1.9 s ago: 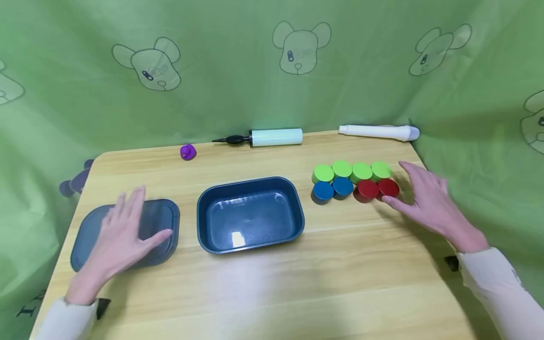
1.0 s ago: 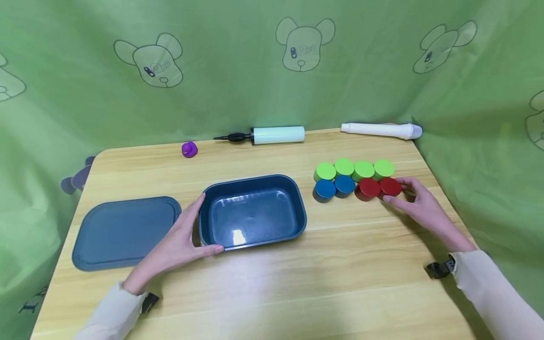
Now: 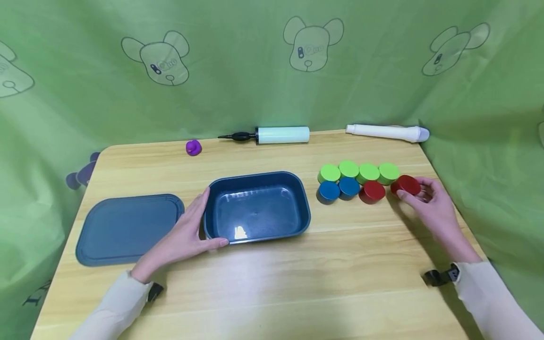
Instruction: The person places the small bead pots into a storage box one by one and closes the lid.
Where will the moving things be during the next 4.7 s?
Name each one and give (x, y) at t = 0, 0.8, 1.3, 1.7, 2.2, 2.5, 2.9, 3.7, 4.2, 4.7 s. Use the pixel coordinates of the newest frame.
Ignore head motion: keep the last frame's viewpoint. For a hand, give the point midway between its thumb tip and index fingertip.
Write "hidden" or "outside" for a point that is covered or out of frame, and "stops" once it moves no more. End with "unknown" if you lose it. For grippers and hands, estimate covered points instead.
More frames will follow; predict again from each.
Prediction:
red bead pot: (405, 186) (397, 179) (352, 179) (328, 178) (296, 182) (274, 187) (254, 191) (236, 201) (224, 198) (223, 198)
right hand: (415, 187) (407, 178) (364, 178) (340, 178) (309, 181) (286, 187) (267, 192) (251, 198) (247, 198) (255, 195)

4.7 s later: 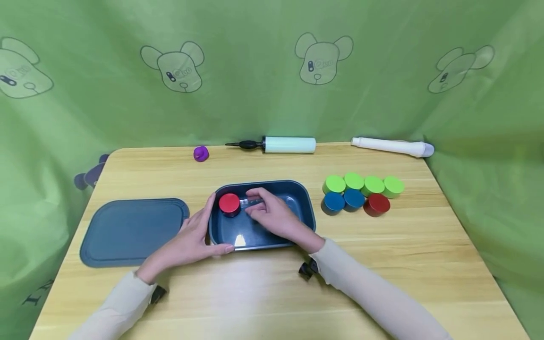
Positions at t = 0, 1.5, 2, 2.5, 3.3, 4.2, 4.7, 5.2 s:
red bead pot: (377, 205) (377, 203) (377, 203) (380, 204) (384, 195) (360, 180) (328, 179) (296, 184)
right hand: (261, 201) (393, 200) (387, 202) (389, 202) (394, 194) (372, 179) (339, 179) (308, 184)

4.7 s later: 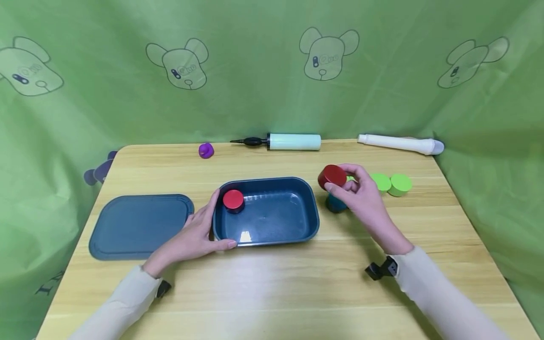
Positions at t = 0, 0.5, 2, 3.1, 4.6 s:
red bead pot: (332, 177) (300, 182) (259, 198) (254, 198) (254, 198)
right hand: (344, 177) (312, 182) (274, 198) (284, 188) (367, 185)

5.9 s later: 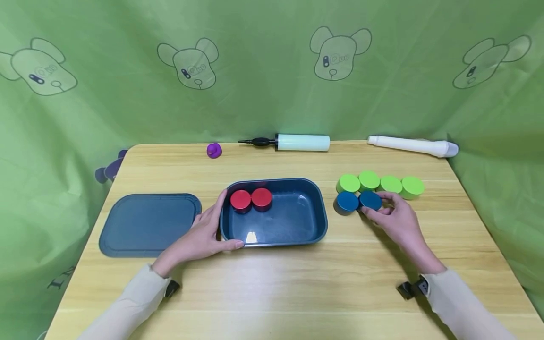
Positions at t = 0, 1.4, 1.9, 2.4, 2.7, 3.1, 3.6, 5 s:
blue bead pot: (370, 200) (348, 186) (319, 185) (299, 189) (289, 195) (285, 197) stops
right hand: (382, 200) (360, 186) (330, 186) (311, 189) (302, 194) (297, 195) (296, 197) (344, 193)

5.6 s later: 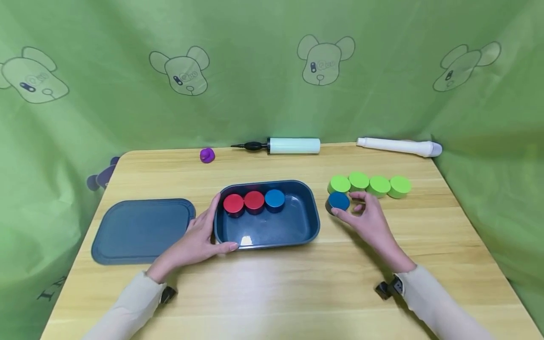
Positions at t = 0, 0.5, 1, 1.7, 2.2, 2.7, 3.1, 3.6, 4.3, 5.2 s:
blue bead pot: (338, 203) (336, 202) (334, 201) (305, 200) (297, 207) (297, 201) stops
right hand: (354, 201) (349, 202) (347, 200) (317, 199) (309, 206) (313, 204) (312, 201) (323, 190) (412, 171) (408, 183)

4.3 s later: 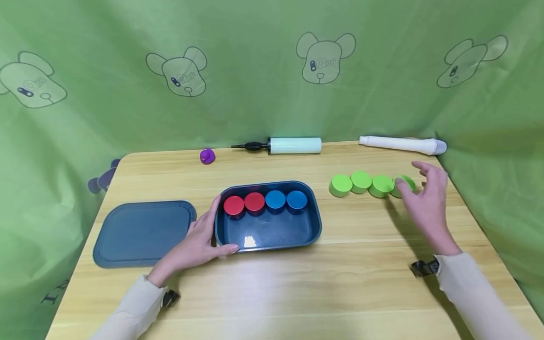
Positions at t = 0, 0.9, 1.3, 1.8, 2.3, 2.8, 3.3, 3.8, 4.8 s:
green bead pot: (404, 185) (403, 187) (403, 186) (405, 184) (406, 184) (380, 188) (330, 198) (284, 215) (241, 227)
right hand: (416, 170) (412, 182) (406, 187) (407, 186) (415, 181) (389, 187) (338, 198) (293, 216) (253, 230)

